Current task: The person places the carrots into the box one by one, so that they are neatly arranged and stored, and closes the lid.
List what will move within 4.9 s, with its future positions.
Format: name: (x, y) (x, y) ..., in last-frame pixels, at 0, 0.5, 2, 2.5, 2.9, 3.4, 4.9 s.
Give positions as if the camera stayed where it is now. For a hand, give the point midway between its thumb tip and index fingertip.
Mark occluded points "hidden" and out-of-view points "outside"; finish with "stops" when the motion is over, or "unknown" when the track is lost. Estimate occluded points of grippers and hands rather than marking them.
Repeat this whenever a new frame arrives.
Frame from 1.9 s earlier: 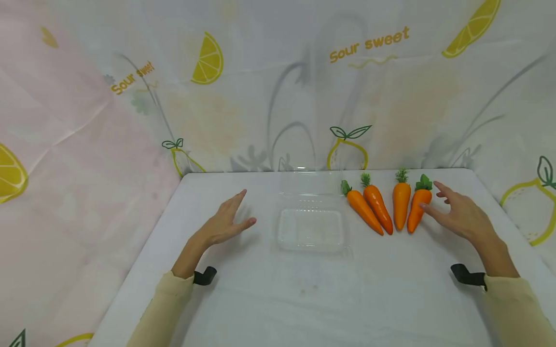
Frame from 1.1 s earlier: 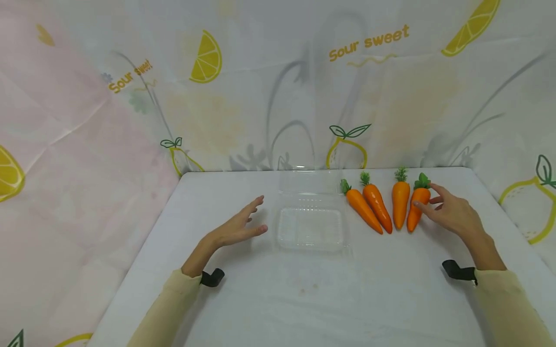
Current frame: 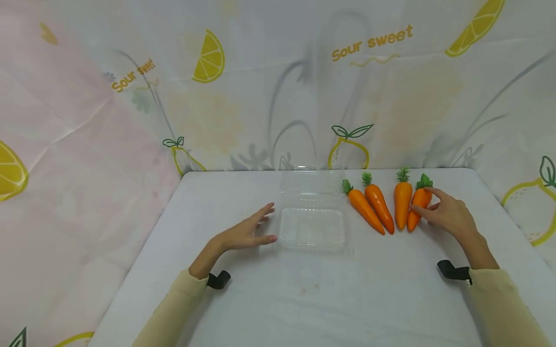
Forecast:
orange carrot with broad leaves: (419, 205) (418, 206) (420, 205) (407, 201) (394, 201) (374, 199) (323, 217)
right hand: (416, 200) (416, 200) (419, 197) (406, 192) (392, 192) (370, 192) (316, 212)

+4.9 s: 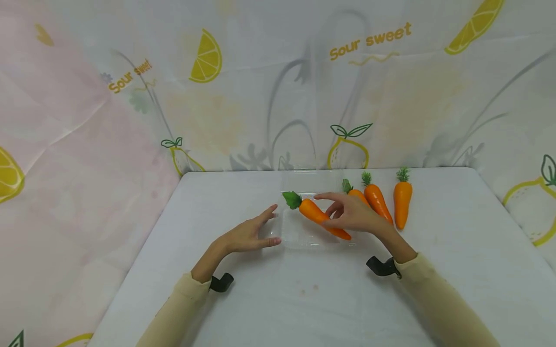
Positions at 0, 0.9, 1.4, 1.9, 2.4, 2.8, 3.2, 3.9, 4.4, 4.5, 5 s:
orange carrot with broad leaves: (321, 218) (311, 233) stops
right hand: (314, 212) (305, 234) (307, 238) (314, 228) (332, 211) (352, 201) (376, 198) (393, 199) (397, 197) stops

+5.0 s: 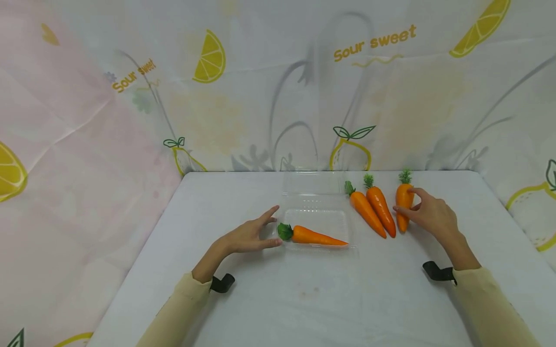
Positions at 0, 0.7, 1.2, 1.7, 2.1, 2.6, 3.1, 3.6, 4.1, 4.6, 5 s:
light orange carrot with feathery leaves: (404, 204) (403, 206) (399, 202) (387, 201) (375, 202) (359, 201) (342, 203) (333, 207) (323, 215) (319, 223) (317, 226)
right hand: (400, 202) (400, 204) (396, 200) (384, 199) (372, 200) (355, 200) (340, 203) (329, 208) (318, 216) (314, 224) (313, 227)

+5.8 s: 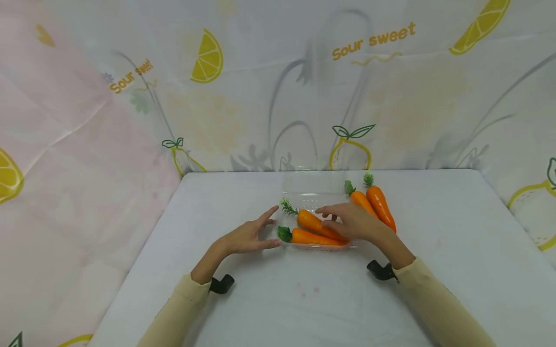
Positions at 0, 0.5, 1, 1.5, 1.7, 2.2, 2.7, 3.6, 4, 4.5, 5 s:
right hand: (315, 221) (334, 204) (350, 198) (363, 199) (367, 199) (375, 199) (378, 201) (376, 204) (377, 201) (376, 197) (373, 194)

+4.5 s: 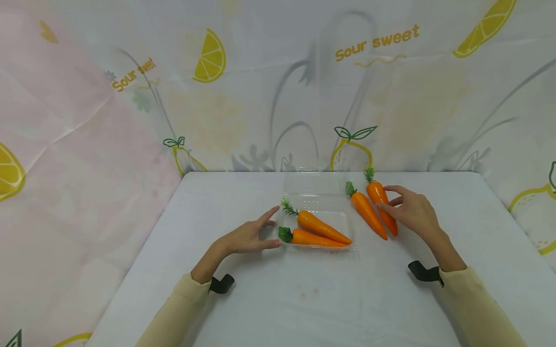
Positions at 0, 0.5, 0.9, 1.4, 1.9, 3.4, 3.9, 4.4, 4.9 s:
glossy dark orange carrot with feathery leaves: (381, 204) (378, 202) (372, 200) (364, 198) (353, 198) (326, 213) (323, 216) stops
right hand: (377, 198) (375, 196) (370, 193) (361, 192) (349, 193) (318, 210) (315, 214) stops

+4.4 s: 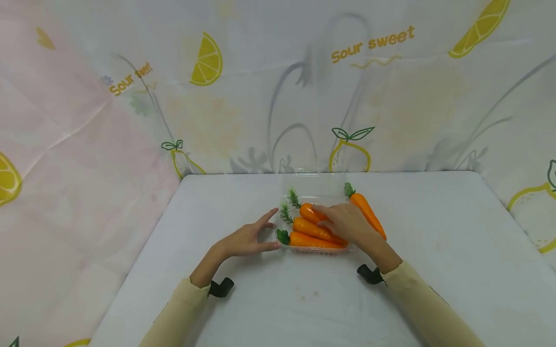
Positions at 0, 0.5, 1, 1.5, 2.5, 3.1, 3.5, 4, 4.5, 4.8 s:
right hand: (310, 218) (310, 218) (306, 223) (305, 226) (309, 222) (338, 205) (351, 203) (357, 206) (360, 210) (363, 212)

